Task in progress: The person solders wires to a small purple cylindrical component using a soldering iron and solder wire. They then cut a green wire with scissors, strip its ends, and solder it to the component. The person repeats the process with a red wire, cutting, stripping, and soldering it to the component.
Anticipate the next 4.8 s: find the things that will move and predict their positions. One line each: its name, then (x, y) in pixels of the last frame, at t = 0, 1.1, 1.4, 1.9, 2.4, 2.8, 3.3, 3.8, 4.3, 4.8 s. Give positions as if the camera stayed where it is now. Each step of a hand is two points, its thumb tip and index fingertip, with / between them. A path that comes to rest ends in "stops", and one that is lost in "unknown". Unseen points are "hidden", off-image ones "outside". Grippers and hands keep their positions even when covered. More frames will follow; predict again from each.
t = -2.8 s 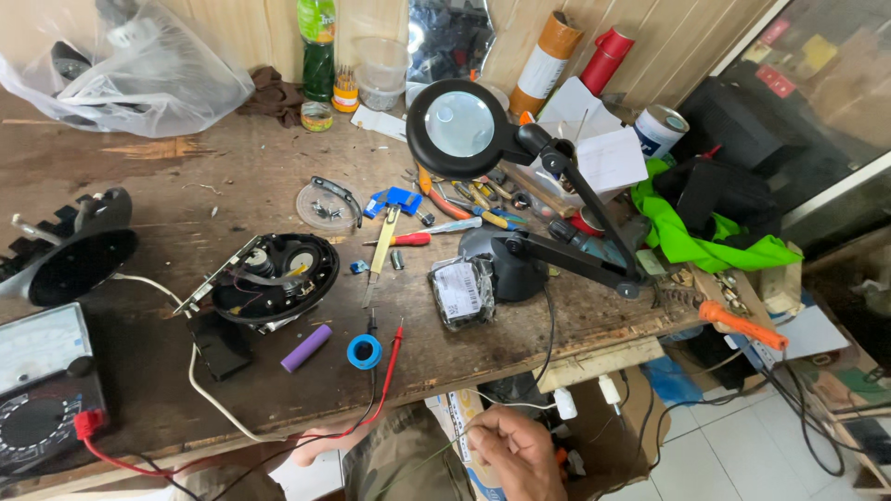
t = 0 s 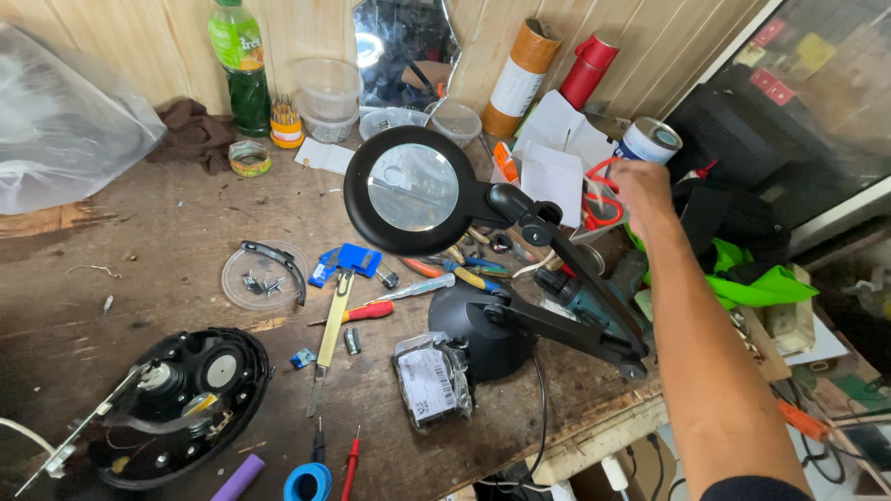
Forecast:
red-handled scissors: (601, 195) outside outside outside outside outside outside outside outside outside
right hand: (608, 175)/(612, 161) outside outside outside outside outside outside outside outside outside

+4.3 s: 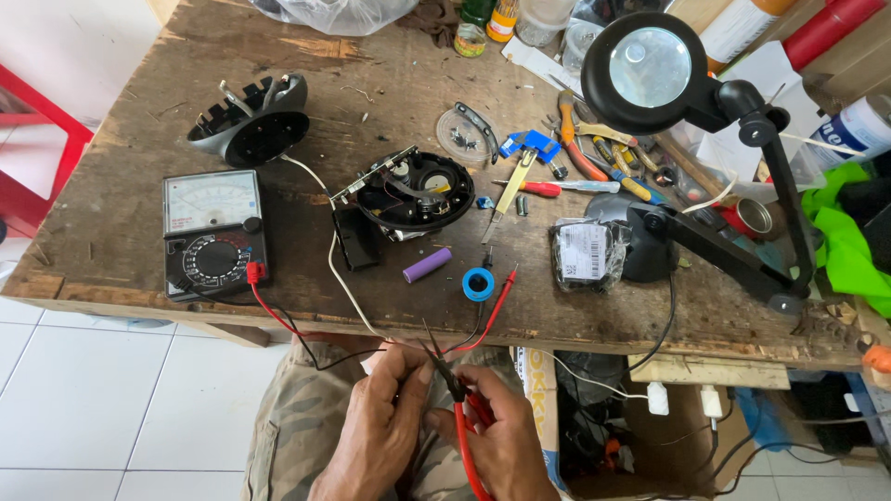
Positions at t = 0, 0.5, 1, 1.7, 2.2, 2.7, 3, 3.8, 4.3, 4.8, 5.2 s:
red-handled scissors: (459, 402) (469, 409) (471, 411) (572, 367) (512, 367) (452, 396) (503, 380) (535, 358) (519, 365) (538, 348) (543, 346)
thin green wire: hidden hidden hidden (399, 410) (407, 332) (399, 322) (417, 347) (415, 345) (442, 345) (496, 325) (501, 336)
left hand: (424, 380)/(427, 386) (434, 387)/(433, 403) (436, 396)/(440, 403) (429, 443)/(448, 433) (401, 349)/(417, 335) (394, 334)/(407, 318) (388, 332)/(401, 333) (392, 332)/(389, 331) (417, 317)/(418, 310) (455, 306)/(454, 285) (430, 289)/(437, 257)
right hand: (427, 430)/(449, 390) (441, 437)/(460, 390) (441, 443)/(458, 390) (526, 377)/(528, 391) (482, 385)/(484, 354) (412, 424)/(421, 387) (470, 391)/(479, 362) (500, 370)/(517, 337) (489, 377)/(507, 341) (502, 356)/(518, 330) (506, 355)/(521, 326)

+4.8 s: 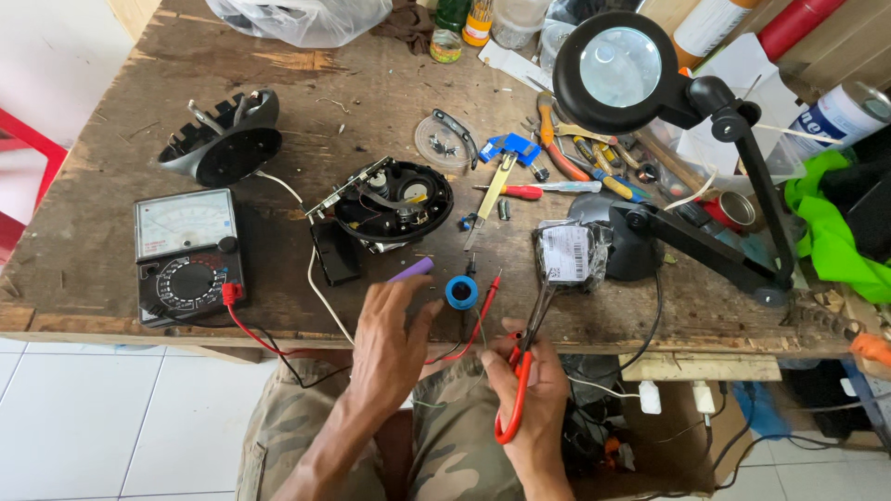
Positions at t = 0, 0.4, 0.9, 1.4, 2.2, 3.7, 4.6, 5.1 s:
red-handled scissors: (523, 355) (528, 353) (476, 329) (469, 321) (494, 308) (546, 332) (558, 361) (554, 360)
thin green wire: (480, 334) (485, 344) (430, 319) (427, 314) (429, 286) (469, 311) (468, 340) (468, 340)
purple cylindrical battery: (415, 270) (414, 277) (409, 294) (405, 291) (398, 287) (418, 344) (423, 362) (420, 364)
left hand: (438, 317)/(435, 295) (411, 301)/(417, 268) (411, 312)/(415, 289) (415, 314)/(418, 298) (416, 300)/(399, 276) (417, 375)/(420, 321) (421, 396)/(419, 341) (422, 399)/(408, 359)
right hand: (487, 365)/(503, 337) (491, 363)/(506, 333) (440, 349)/(449, 314) (434, 338)/(445, 304) (461, 320)/(476, 288) (512, 348)/(522, 317) (524, 376)/(534, 339) (521, 373)/(531, 336)

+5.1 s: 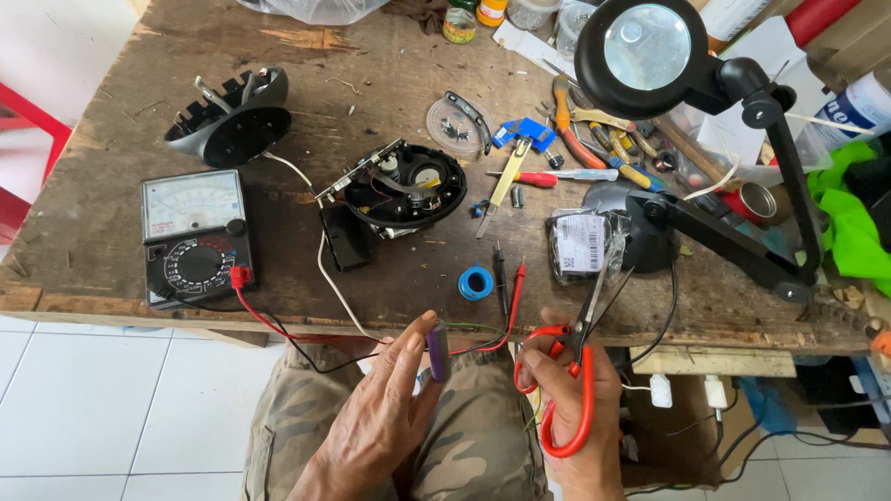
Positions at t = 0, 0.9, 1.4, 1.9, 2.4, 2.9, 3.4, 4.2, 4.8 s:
red-handled scissors: (571, 351) (537, 318) (543, 320) (515, 304) (505, 217) (517, 236) stops
thin green wire: (482, 328) (477, 304) (461, 286) (362, 312) (384, 327) (382, 318) (372, 318) (426, 295) (425, 296)
purple cylindrical battery: (437, 352) (440, 306) (478, 238) stops
blue solder wire spool: (475, 283) (475, 283) (475, 283) (475, 283) (475, 283) (451, 275) (416, 274) stops
left hand: (433, 386)/(422, 346) (441, 342)/(423, 261) (439, 316)/(424, 275) (362, 338)/(372, 326) (383, 339)/(387, 347) (379, 335)/(383, 340) (368, 334)/(371, 340) (421, 311)/(424, 315) (413, 308)/(414, 314)
right hand: (535, 363)/(545, 326) (503, 338)/(513, 320) (505, 334)/(516, 305) (481, 324)/(499, 285) (517, 249)/(522, 228) (436, 300)/(454, 265) (419, 323)/(435, 287) (439, 302)/(437, 307) (608, 337)/(609, 331)

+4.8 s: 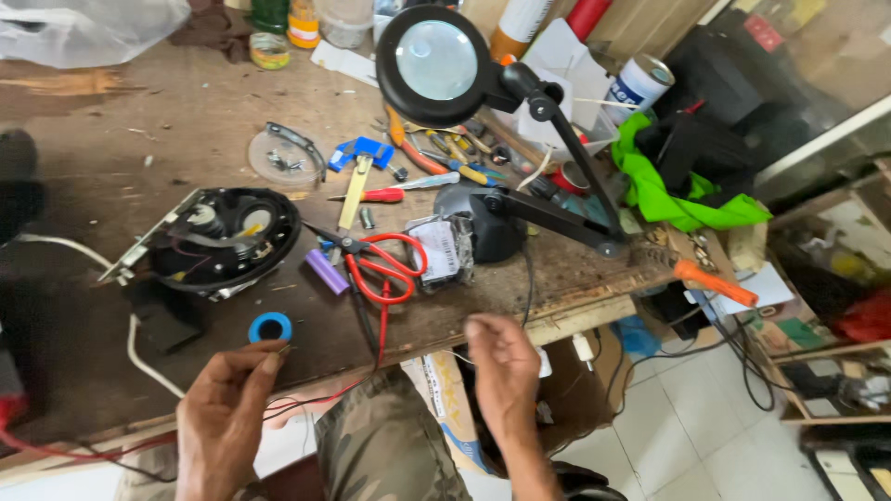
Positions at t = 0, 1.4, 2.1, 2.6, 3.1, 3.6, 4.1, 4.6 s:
thin green wire: (283, 349) hidden hidden hidden (298, 335) (295, 340) stops
blue solder wire spool: (270, 330) (270, 330) (263, 317) (272, 304) stops
orange-handled soldering iron: (700, 277) (463, 342) (302, 318) (321, 329) (328, 325) (426, 333) (425, 347) (425, 347)
left hand: (271, 367)/(274, 373) (286, 364)/(288, 366) (266, 358)/(272, 353) (278, 343)/(281, 346) (293, 350)/(298, 354) (294, 355)/(298, 360) stops
right hand: (475, 336)/(476, 329) (484, 362)/(472, 336) (294, 340)/(286, 332) (308, 361)/(304, 344) (316, 347)/(314, 334) (442, 340)/(432, 329) (444, 349)/(433, 343) (444, 351)/(433, 343)

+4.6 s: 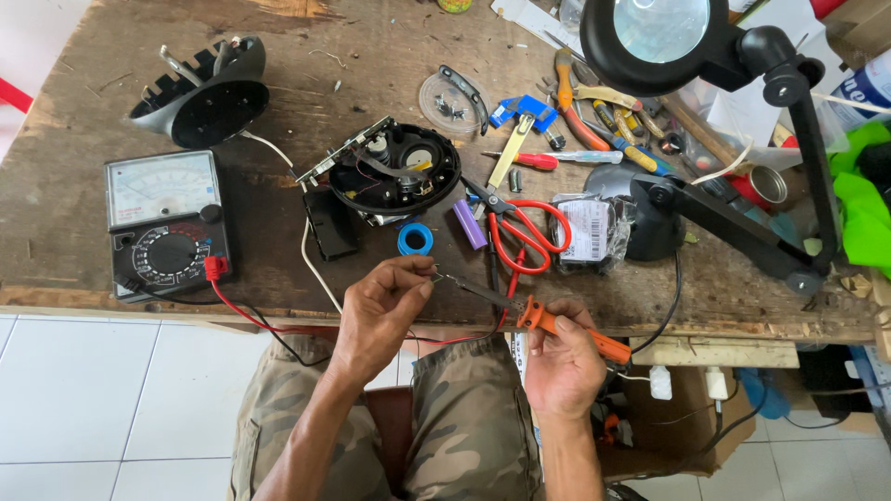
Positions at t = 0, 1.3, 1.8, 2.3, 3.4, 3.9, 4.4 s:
thin green wire: (432, 280) (431, 279) (432, 280) (432, 279) (433, 279) (372, 267) (404, 277)
orange-handled soldering iron: (547, 321) (544, 322) (543, 323) (544, 322) (543, 322) (566, 319) (486, 216)
left hand: (427, 295)/(429, 302) (426, 293)/(429, 300) (429, 294)/(431, 296) (428, 296)/(430, 296) (428, 293)/(431, 295) (370, 285)/(376, 287) (399, 296)/(403, 304)
right hand: (565, 332)/(554, 320) (560, 332)/(548, 320) (556, 337)/(551, 318) (556, 337)/(551, 318) (554, 337)/(551, 319) (577, 341)/(574, 320) (475, 251)/(469, 226)

